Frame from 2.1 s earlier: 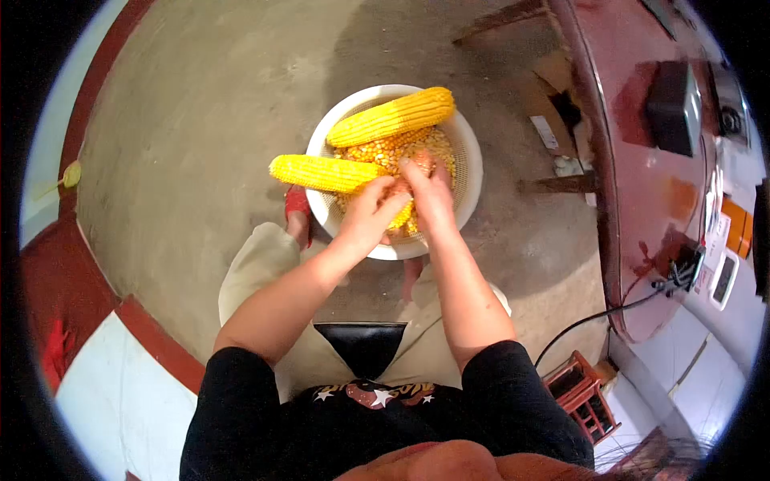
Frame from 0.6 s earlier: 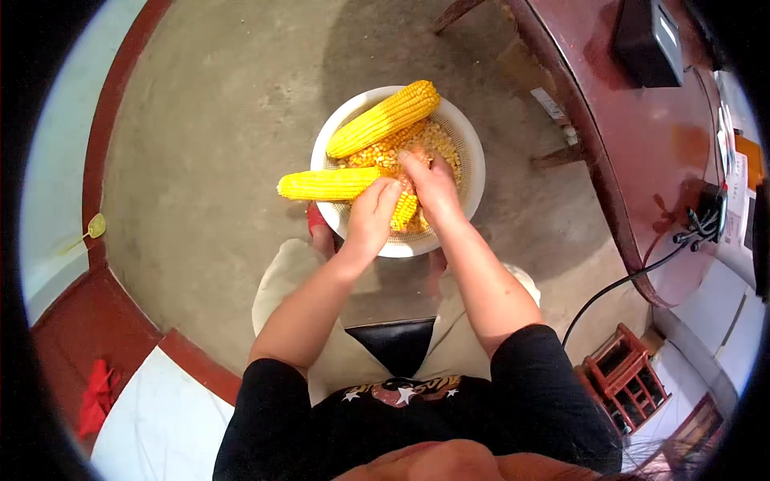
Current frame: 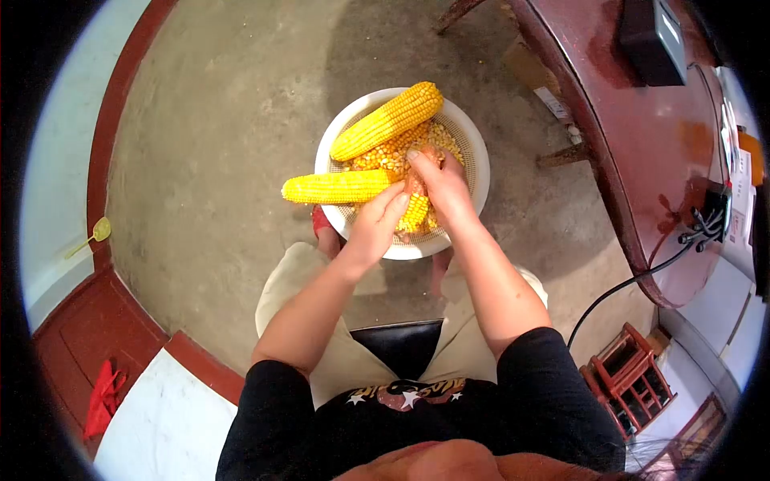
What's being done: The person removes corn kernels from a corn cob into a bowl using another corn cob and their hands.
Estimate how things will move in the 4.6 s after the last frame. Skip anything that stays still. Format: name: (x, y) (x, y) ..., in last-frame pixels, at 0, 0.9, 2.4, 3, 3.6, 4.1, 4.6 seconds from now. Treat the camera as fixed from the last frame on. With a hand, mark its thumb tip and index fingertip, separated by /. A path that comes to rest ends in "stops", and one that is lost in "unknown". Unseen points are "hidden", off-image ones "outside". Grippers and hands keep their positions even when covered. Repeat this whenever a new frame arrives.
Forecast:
right hand: (414, 155)/(418, 151) (402, 165)/(403, 166) (407, 163)/(409, 157) (417, 155)/(417, 148) (412, 159)/(411, 153) (410, 163)/(412, 160) (416, 157)/(416, 157)

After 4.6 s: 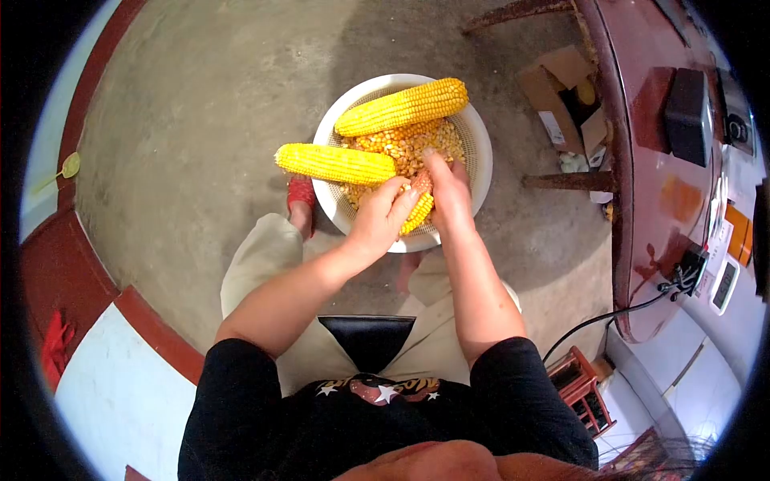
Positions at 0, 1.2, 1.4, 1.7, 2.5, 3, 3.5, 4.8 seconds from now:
partly shelled reddish corn cob: (417, 203) (418, 198) (423, 195) (417, 196) (404, 168) (389, 169) stops
left hand: (415, 192)/(412, 187) (408, 177)/(411, 175) (417, 195)/(420, 181) (408, 194)/(407, 182) (402, 180)/(392, 151) (404, 186)/(387, 146) (398, 185)/(388, 151) (396, 185)/(392, 152)
right hand: (430, 152)/(426, 151) (433, 149)/(426, 145) (441, 146)/(435, 142) (435, 150)/(434, 148) (441, 145)/(428, 144) (405, 166)/(409, 171) (403, 172)/(403, 170) (403, 172)/(402, 172)

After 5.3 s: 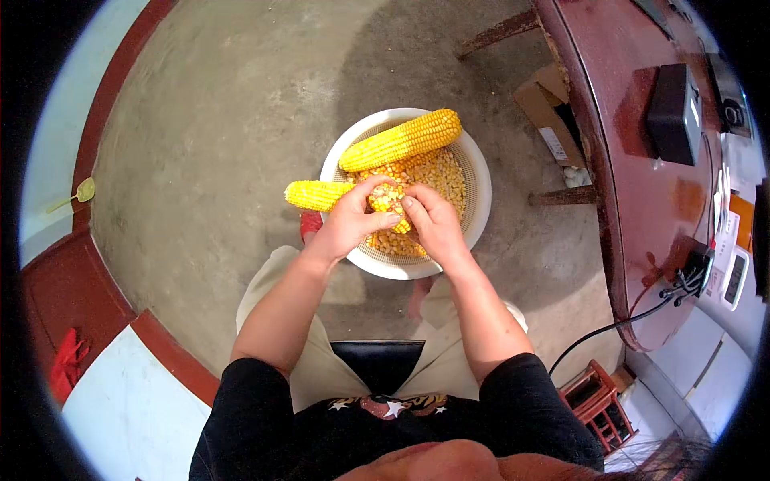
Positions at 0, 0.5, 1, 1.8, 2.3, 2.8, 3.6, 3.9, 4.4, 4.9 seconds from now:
partly shelled reddish corn cob: (390, 203) (391, 202) (396, 201) (412, 225) (437, 221) (439, 224) (421, 206) (408, 217) (419, 230) (419, 235)
left hand: (397, 216)/(396, 183) (398, 221)/(397, 181) (392, 199)/(396, 171) (397, 202)/(402, 173) (419, 201)/(417, 183) (422, 215)/(421, 208) (397, 193)/(397, 185) (402, 194)/(400, 183) (411, 200)/(411, 190) (416, 208)/(413, 193)
right hand: (405, 200)/(404, 201) (402, 210)/(405, 202) (398, 223)/(408, 208) (399, 232)/(415, 218) (428, 222)/(444, 206) (428, 231)/(448, 217) (409, 218)/(432, 208) (391, 227)/(418, 215) (407, 238)/(425, 221) (410, 238)/(431, 226)

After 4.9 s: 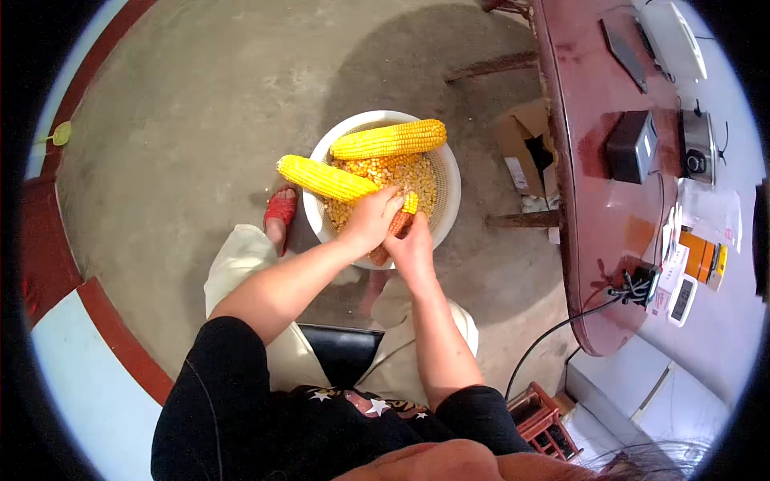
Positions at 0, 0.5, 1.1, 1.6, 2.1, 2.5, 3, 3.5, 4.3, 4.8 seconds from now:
left hand: (399, 198)/(396, 187) (402, 195)/(395, 184) (390, 186)/(389, 183) (389, 183)/(393, 189) (389, 182)/(395, 183) (391, 189)/(386, 183) (383, 183)/(385, 186) (381, 180)/(393, 183) (376, 171)/(390, 183) (386, 189)/(384, 191)
right hand: (386, 226)/(407, 219) (378, 221)/(402, 214) (375, 220)/(397, 212) (375, 224)/(397, 215) (379, 220)/(404, 213) (381, 220)/(408, 196) (371, 224)/(402, 197) (374, 217)/(402, 189) (384, 218)/(404, 194) (381, 221)/(394, 201)

